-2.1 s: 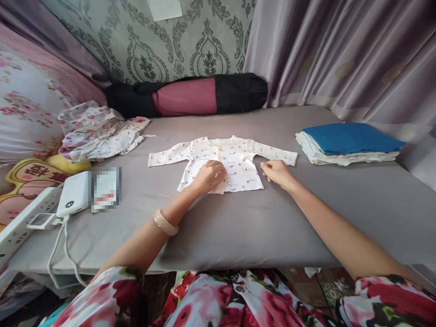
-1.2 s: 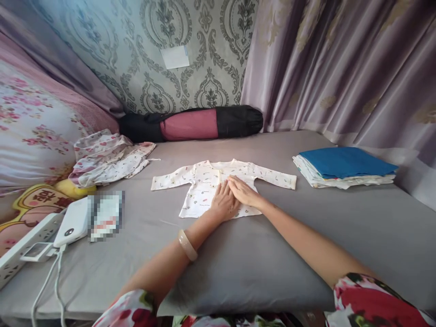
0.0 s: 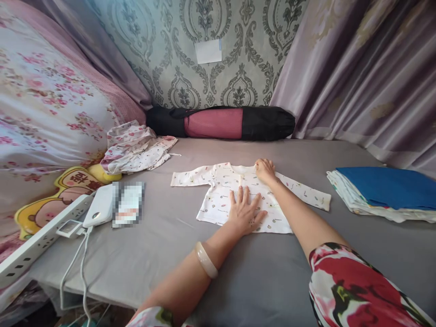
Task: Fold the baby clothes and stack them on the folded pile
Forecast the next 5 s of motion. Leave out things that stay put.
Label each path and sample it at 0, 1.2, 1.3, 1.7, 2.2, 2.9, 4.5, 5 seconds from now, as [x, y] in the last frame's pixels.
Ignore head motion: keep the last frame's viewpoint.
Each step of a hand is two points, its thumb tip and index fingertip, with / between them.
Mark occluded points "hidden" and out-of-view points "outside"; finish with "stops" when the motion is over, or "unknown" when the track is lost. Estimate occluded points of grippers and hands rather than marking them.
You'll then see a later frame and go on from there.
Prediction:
left hand: [268, 213]/[260, 194] [243, 197]/[228, 185] [243, 197]/[229, 184] [250, 207]/[246, 192] [251, 200]/[248, 194] [266, 184]/[271, 183] [279, 187]/[276, 175] [282, 190]/[274, 175]
right hand: [257, 165]/[255, 166] [234, 165]/[234, 157] [243, 172]/[243, 162] [256, 203]/[255, 189] [268, 193]/[260, 189] [309, 194]/[310, 189] [322, 156]/[322, 160] [294, 147]/[292, 152]

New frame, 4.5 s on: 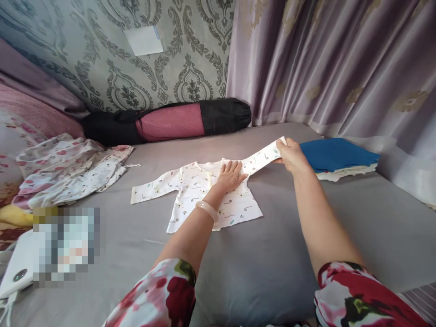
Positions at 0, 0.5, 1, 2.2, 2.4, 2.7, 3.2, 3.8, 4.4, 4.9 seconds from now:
left hand: [246, 175]/[242, 163] [249, 176]/[241, 163] [242, 177]/[236, 159] [202, 181]/[208, 171] [202, 178]/[206, 173] stops
right hand: [275, 139]/[275, 142] [250, 134]/[250, 139] [244, 146]/[241, 147] [209, 172]/[207, 172] [207, 173]/[210, 166] [214, 173]/[219, 164] [230, 170]/[235, 161] [223, 168]/[228, 159] unknown

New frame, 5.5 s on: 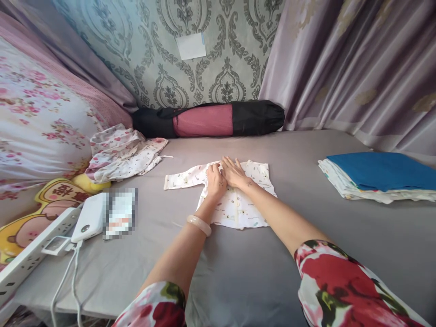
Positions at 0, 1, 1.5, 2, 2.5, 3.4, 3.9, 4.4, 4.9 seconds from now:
left hand: [220, 173]/[222, 166] [237, 180]/[236, 170] [226, 178]/[225, 169] [173, 178]/[168, 177] [169, 165]/[168, 163] [217, 151]/[217, 154] [223, 169]/[226, 163] [222, 171]/[216, 166] [224, 172]/[216, 166]
right hand: [223, 170]/[221, 162] [243, 170]/[246, 163] [243, 170]/[246, 163] [209, 172]/[210, 165] [207, 174]/[209, 165] [245, 163]/[238, 164] [243, 165]/[238, 166] unknown

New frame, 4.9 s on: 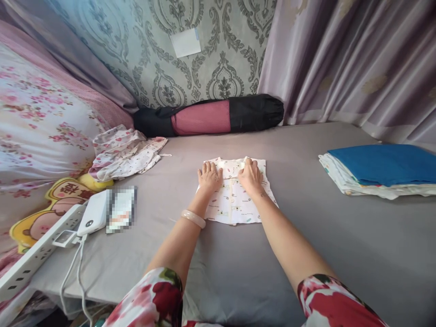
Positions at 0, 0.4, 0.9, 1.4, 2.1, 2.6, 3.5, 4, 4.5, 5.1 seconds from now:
white patterned baby shirt: [233, 190] [234, 190] [234, 191] [233, 190] [233, 189] [233, 189] [234, 193] [233, 194] [235, 178] [235, 172]
left hand: [221, 169]/[213, 163] [231, 173]/[232, 165] [229, 171]/[228, 163] [229, 171]/[226, 163] [229, 173]/[221, 163] [223, 196]/[223, 182] [202, 209]/[196, 195] [202, 201]/[200, 200] [202, 172]/[205, 171] [211, 164]/[211, 162]
right hand: [245, 169]/[245, 161] [235, 173]/[233, 163] [235, 173]/[235, 164] [234, 173]/[233, 164] [239, 174]/[241, 164] [248, 201]/[244, 186] [276, 205]/[273, 200] [277, 204]/[272, 203] [274, 186]/[272, 173] [262, 177]/[260, 166]

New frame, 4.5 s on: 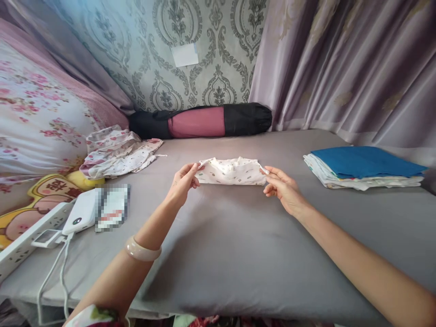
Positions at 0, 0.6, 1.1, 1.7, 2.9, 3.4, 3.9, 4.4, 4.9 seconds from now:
left hand: [200, 164]/[202, 166] [208, 162]/[207, 161] [210, 167]/[211, 161] [233, 176]/[234, 174] [226, 171]/[224, 163] [221, 171]/[216, 163] [213, 168]/[207, 162] [211, 165]/[206, 159] [214, 168]/[207, 162]
right hand: [266, 178]/[263, 168] [255, 174]/[253, 164] [254, 169]/[252, 162] [226, 157]/[229, 161] [231, 170]/[230, 161] [235, 170]/[238, 161] [246, 168]/[252, 161] [244, 166]/[249, 159] [241, 168]/[247, 161]

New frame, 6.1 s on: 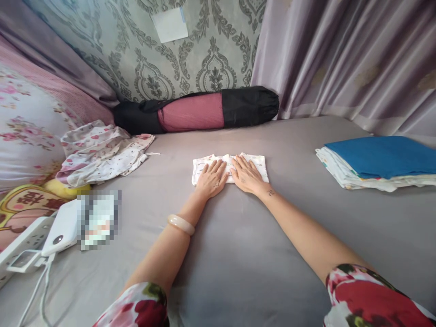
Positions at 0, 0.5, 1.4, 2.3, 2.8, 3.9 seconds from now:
left hand: [227, 174]/[226, 163] [209, 165]/[211, 158] [186, 166]/[186, 162] [184, 166]/[184, 162] [180, 166]/[181, 161] [217, 173]/[218, 165]
right hand: [232, 170]/[232, 159] [226, 167]/[229, 158] [209, 168]/[214, 157] [201, 166]/[208, 157] [191, 169]/[195, 159] [224, 168]/[225, 158]

